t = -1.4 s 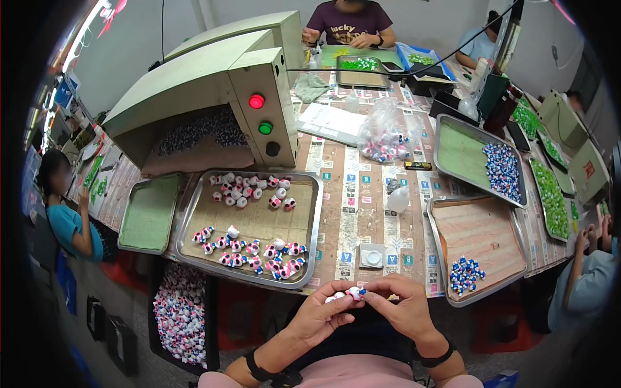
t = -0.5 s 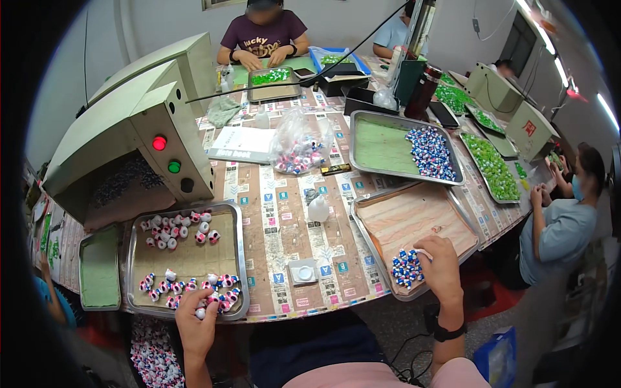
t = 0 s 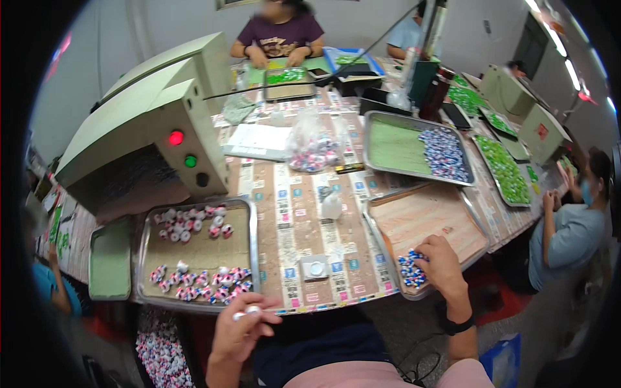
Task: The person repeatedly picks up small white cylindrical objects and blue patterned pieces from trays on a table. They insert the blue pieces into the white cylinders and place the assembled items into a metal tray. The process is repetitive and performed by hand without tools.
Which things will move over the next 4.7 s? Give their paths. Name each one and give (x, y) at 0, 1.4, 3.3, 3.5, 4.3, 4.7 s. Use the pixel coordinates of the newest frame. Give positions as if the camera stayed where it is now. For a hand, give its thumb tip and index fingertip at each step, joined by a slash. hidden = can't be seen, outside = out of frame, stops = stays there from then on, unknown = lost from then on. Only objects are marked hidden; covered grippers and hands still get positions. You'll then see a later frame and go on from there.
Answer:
white and pink toy head: (252, 310) (296, 316) (212, 285) hidden hidden hidden
white and pink toy head: (239, 316) hidden hidden hidden (283, 315) (297, 309)
blue patterned toy body: (416, 255) (328, 270) hidden hidden hidden hidden
blue patterned toy body: hidden hidden hidden hidden (397, 251) (331, 273)
left hand: (257, 311)/(262, 298) (283, 316)/(296, 306) (223, 291)/(219, 279) (204, 292)/(199, 278) (281, 313)/(290, 302) (287, 310)/(299, 297)
right hand: (419, 261)/(418, 253) (334, 274)/(330, 267) (385, 264)/(383, 254) (418, 250)/(417, 239) (397, 256)/(393, 248) (335, 279)/(331, 270)

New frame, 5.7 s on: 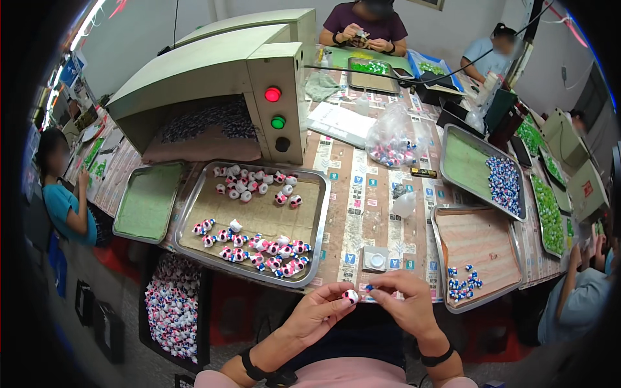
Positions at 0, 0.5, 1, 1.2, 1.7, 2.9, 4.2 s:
white and pink toy head: (350, 297) (354, 301) (280, 253) hidden hidden hidden hidden
white and pink toy head: hidden hidden hidden hidden (283, 285) (339, 296) (350, 301)
blue patterned toy body: (370, 288) (362, 300) (287, 253) hidden hidden hidden hidden
blue patterned toy body: hidden hidden hidden hidden (447, 268) (375, 256) (359, 299)
left hand: (346, 301)/(351, 288) (350, 309)/(354, 292) (284, 258)/(286, 244) (257, 249)/(260, 236) (284, 274)/(289, 259) (334, 298)/(344, 286) (347, 306)/(352, 292)
right hand: (374, 293)/(373, 281) (366, 305)/(362, 291) (414, 277)/(415, 266) (454, 266)/(456, 256) (454, 271)/(454, 263) (381, 262)/(378, 255) (362, 305)/(359, 294)

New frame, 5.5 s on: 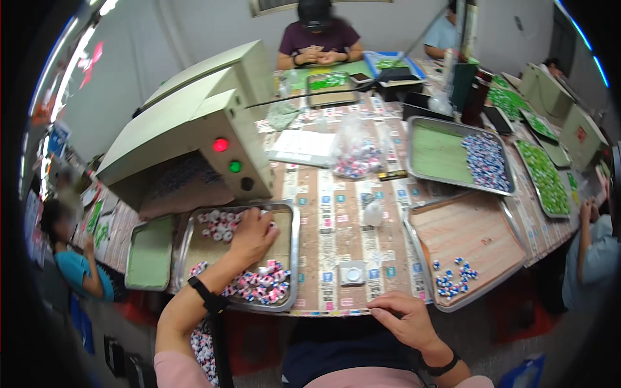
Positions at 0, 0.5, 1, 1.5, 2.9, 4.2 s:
white and pink toy head: hidden hidden (243, 216) (287, 270) (334, 310) hidden
white and pink toy head: hidden hidden (235, 228) (278, 292) (320, 315) (239, 276)
white and pink toy head: hidden hidden (233, 241) (270, 300) (311, 322) (231, 289)
blue patterned toy body: hidden hidden (437, 259) (387, 278) (343, 310) hidden
left hand: (274, 231)/(270, 220) (267, 219)/(264, 211) (234, 212)/(245, 214) (275, 269)/(289, 269) (327, 313)/(335, 305) (248, 281)/(244, 264)
right hand: (375, 312)/(371, 304) (451, 271)/(451, 263) (439, 260)/(436, 251) (388, 283)/(386, 272) (348, 315)/(346, 304) (458, 273)/(456, 264)

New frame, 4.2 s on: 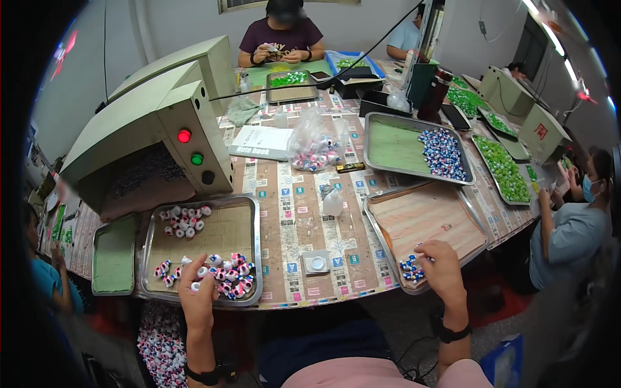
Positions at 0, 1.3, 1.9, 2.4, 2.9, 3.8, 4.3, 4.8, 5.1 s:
white and pink toy head: (203, 273) (304, 307) (301, 306) (307, 304) (307, 305) (304, 310) (253, 285) hidden hidden
white and pink toy head: (196, 286) (280, 318) (279, 317) (285, 317) (283, 315) (279, 318) (236, 299) (191, 285) (239, 301)
white and pink toy head: hidden (285, 335) (285, 333) (290, 334) hidden hidden hidden hidden (239, 324)
blue patterned toy body: hidden (330, 258) (320, 264) (313, 299) (315, 301) (310, 309) (264, 285) hidden hidden
left hand: (212, 276)/(207, 259) (296, 310)/(304, 297) (296, 310)/(302, 297) (302, 310)/(306, 294) (303, 311)/(306, 295) (303, 317)/(306, 302) (258, 291)/(255, 278) (204, 271)/(205, 282) (226, 286)/(243, 296)
right hand: (422, 258)/(418, 250) (335, 263)/(331, 256) (326, 268)/(323, 261) (319, 305)/(316, 293) (322, 306)/(320, 295) (319, 312)/(314, 303) (334, 304)/(331, 294) (414, 259)/(413, 250) (416, 267)/(415, 259)

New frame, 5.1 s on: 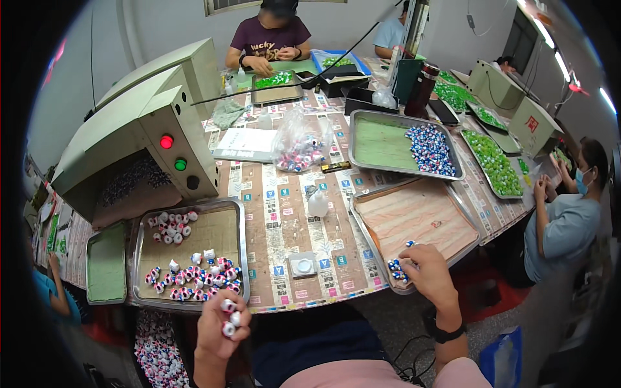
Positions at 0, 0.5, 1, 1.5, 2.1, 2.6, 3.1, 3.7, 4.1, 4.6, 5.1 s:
white and pink toy head: (228, 306) (288, 310) (294, 308) (290, 310) (288, 312) (289, 306) (294, 310) (192, 280) hidden hidden hidden
white and pink toy head: (236, 318) (290, 323) (287, 326) (284, 326) hidden hidden hidden hidden (211, 297) (277, 303) (284, 304)
white and pink toy head: (229, 329) (279, 333) (279, 336) (277, 336) (276, 338) (280, 336) hidden hidden (209, 323) (267, 332) (273, 333)
blue patterned toy body: hidden (393, 260) (331, 290) (325, 268) (307, 259) (298, 296) (298, 309) (198, 280) hidden hidden hidden
blue patterned toy body: hidden hidden hidden hidden hidden hidden hidden (411, 245) (389, 247) (314, 264) (307, 267)
left hand: (215, 291)/(232, 301) (281, 307)/(295, 297) (284, 310)/(295, 299) (279, 311)/(293, 298) (280, 314)/(290, 300) (284, 312)/(290, 297) (291, 315)/(294, 301) (196, 289)/(190, 276) (214, 303)/(209, 288) (266, 305)/(279, 290) (276, 308)/(283, 291)
right hand: (406, 266)/(405, 257) (389, 268)/(388, 256) (334, 293)/(329, 285) (327, 272)/(323, 264) (315, 263)/(310, 257) (304, 298)/(298, 287) (304, 313)/(297, 302) (414, 244)/(411, 233) (392, 249)/(386, 242) (320, 266)/(316, 259) (313, 271)/(310, 264)

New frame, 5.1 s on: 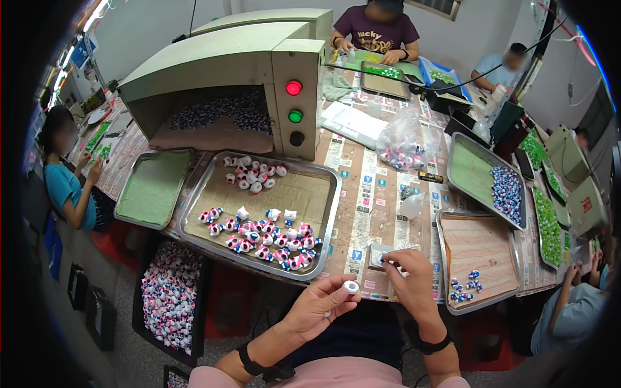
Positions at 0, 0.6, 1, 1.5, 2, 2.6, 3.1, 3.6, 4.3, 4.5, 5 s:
white and pink toy head: (350, 288) (353, 294) (341, 288) (254, 234) hidden hidden hidden hidden hidden hidden hidden
white and pink toy head: (327, 313) hidden hidden hidden (325, 286) (344, 289) (344, 293) (353, 295) (348, 293) (287, 238) hidden
blue patterned toy body: (383, 260) (362, 295) (349, 291) hidden hidden hidden hidden hidden hidden hidden hidden
blue patterned toy body: hidden hidden hidden (469, 274) (444, 273) (396, 264) (386, 257) (364, 294) (357, 296) (298, 236) hidden
left hand: (343, 290)/(352, 276) (353, 299)/(357, 285) (338, 291)/(342, 278) (259, 237)/(255, 222) (327, 291)/(333, 271) (338, 289)/(349, 280) (335, 292)/(347, 282) (349, 299)/(355, 286) (346, 298)/(349, 283) (297, 247)/(292, 235) (248, 198)/(236, 171)
right hand: (387, 266)/(388, 259) (367, 301)/(367, 290) (379, 299)/(376, 283) (468, 275)/(469, 269) (446, 275)/(442, 269) (397, 268)/(396, 261) (390, 261)/(388, 255) (369, 298)/(368, 288) (367, 304)/(366, 291) (384, 298)/(384, 286) (390, 306)/(390, 298)

